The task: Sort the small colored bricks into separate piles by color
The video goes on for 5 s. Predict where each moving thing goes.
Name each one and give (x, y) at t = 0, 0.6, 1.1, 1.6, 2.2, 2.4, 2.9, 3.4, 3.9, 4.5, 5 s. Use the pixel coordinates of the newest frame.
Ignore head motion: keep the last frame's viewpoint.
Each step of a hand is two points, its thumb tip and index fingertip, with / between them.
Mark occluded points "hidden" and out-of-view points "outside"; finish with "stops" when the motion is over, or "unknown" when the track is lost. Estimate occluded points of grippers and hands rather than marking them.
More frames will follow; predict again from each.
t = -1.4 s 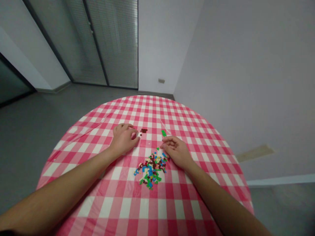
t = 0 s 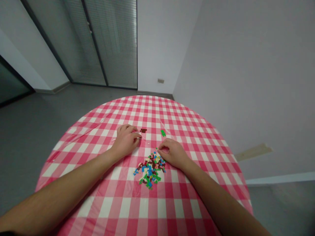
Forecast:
small green brick: (157, 149) (167, 138) (165, 136) (165, 135) (164, 135) hidden hidden hidden hidden hidden hidden
small green brick: hidden (157, 149) (157, 149) (157, 149) (160, 143) (169, 139) (165, 138) stops
small blue brick: hidden hidden hidden hidden hidden hidden hidden hidden hidden (161, 160) (155, 151)
left hand: (139, 138)/(141, 138) (138, 137)/(142, 135) (138, 138)/(142, 137) (139, 138)/(142, 137) (140, 138)/(143, 136) (140, 138)/(143, 138) (139, 138)/(143, 138) (141, 144)/(147, 146) (151, 157)/(156, 155) (150, 157)/(155, 159) (152, 151)/(154, 149)
right hand: (159, 150)/(159, 151) (169, 140)/(167, 142) (170, 141)/(167, 142) (167, 141)/(164, 138) (161, 144)/(160, 146) (170, 138)/(169, 140) (169, 140)/(166, 139) (161, 147)/(159, 147) (165, 149)/(163, 150) (164, 161)/(158, 162) (157, 150)/(155, 153)

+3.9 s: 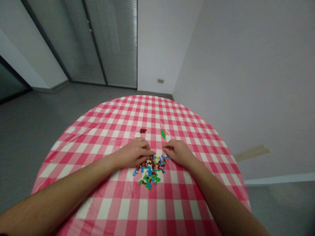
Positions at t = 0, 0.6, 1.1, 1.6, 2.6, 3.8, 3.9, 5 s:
small blue brick: hidden (160, 160) (155, 151) (151, 147) (139, 142) (139, 143) stops
left hand: (150, 158)/(156, 156) (149, 158)/(154, 159) (152, 152)/(154, 150) (149, 147)/(150, 147) (138, 142)/(139, 142) (136, 142)/(137, 143) (136, 143)/(137, 143) (135, 173)/(136, 178)
right hand: (165, 149)/(162, 150) (164, 162)/(157, 162) (157, 150)/(155, 153) (155, 150)/(153, 152) (157, 150)/(154, 151) (157, 150)/(155, 152) (157, 150)/(155, 152) (157, 148)/(155, 149)

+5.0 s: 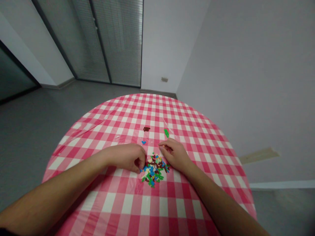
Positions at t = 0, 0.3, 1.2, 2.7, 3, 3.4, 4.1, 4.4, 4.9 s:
small blue brick: (140, 171) (145, 162) (143, 141) hidden hidden hidden hidden hidden (139, 143)
small blue brick: hidden hidden hidden (170, 161) (173, 158) (171, 154) (158, 153) (155, 151) (137, 137)
left hand: (138, 171)/(140, 175) (143, 162)/(143, 167) (141, 141)/(145, 144) (146, 145)/(148, 147) (144, 144)/(147, 146) (144, 143)/(147, 146) (157, 152)/(158, 154) (154, 149)/(155, 153) (135, 137)/(135, 139)
right hand: (161, 147)/(159, 147) (161, 147)/(159, 147) (162, 146)/(159, 146) (176, 159)/(170, 161) (178, 157)/(174, 161) (175, 153)/(172, 156) (159, 154)/(158, 157) (161, 152)/(160, 155) (172, 159)/(170, 162)

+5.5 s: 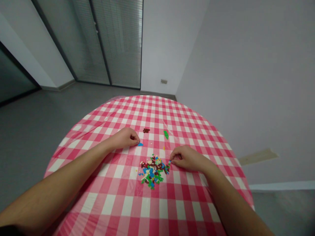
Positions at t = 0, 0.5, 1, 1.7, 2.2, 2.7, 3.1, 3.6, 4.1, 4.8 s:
small blue brick: (169, 163) (169, 159) (160, 154) (146, 149) (137, 142) (139, 144) (139, 144) (139, 144) (139, 144) hidden
left hand: (137, 142)/(138, 145) (135, 141)/(140, 143) (151, 151)/(153, 152) (146, 149)/(146, 152) (134, 143)/(134, 147) (137, 143)/(136, 145) (141, 138)/(131, 144) (141, 139)/(128, 142) (137, 166)/(129, 165) (140, 161)/(141, 164)
right hand: (175, 161)/(170, 163) (173, 159)/(168, 160) (163, 156)/(160, 156) (162, 154)/(160, 155) (171, 150)/(167, 150) (173, 163)/(167, 166) (175, 146)/(172, 146) (176, 146)/(173, 147) (174, 148)/(172, 151) (169, 148)/(165, 148)

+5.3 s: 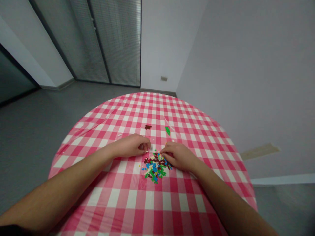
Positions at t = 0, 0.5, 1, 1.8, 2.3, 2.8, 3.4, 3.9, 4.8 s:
small green brick: hidden hidden (158, 161) (173, 135) (170, 135) stops
small green brick: hidden hidden hidden hidden (153, 152) (155, 152) (158, 148) (177, 135) (176, 135)
left hand: (144, 152)/(149, 151) (149, 156)/(147, 161) (153, 156)/(154, 159) (154, 155)/(154, 158) (151, 152)/(153, 156) (153, 152)/(153, 155) (156, 148)/(157, 150) (151, 144)/(156, 147) (151, 146)/(155, 149)
right hand: (163, 154)/(161, 157) (162, 160)/(158, 161) (163, 164)/(156, 165) (175, 134)/(173, 135) (172, 136)/(170, 135) (166, 143)/(163, 143) (158, 151)/(157, 151) (178, 136)/(177, 137) (178, 137)/(174, 136)

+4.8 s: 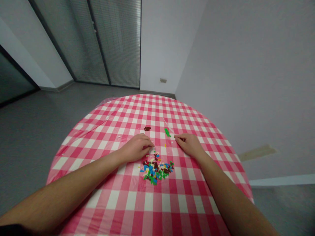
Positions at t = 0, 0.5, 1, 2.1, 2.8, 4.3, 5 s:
right hand: (177, 138)/(173, 137) (178, 137)/(175, 136) (180, 137)/(176, 136) (174, 138)/(169, 135) (165, 145)/(161, 144) (176, 140)/(171, 139) (176, 163)/(170, 166)

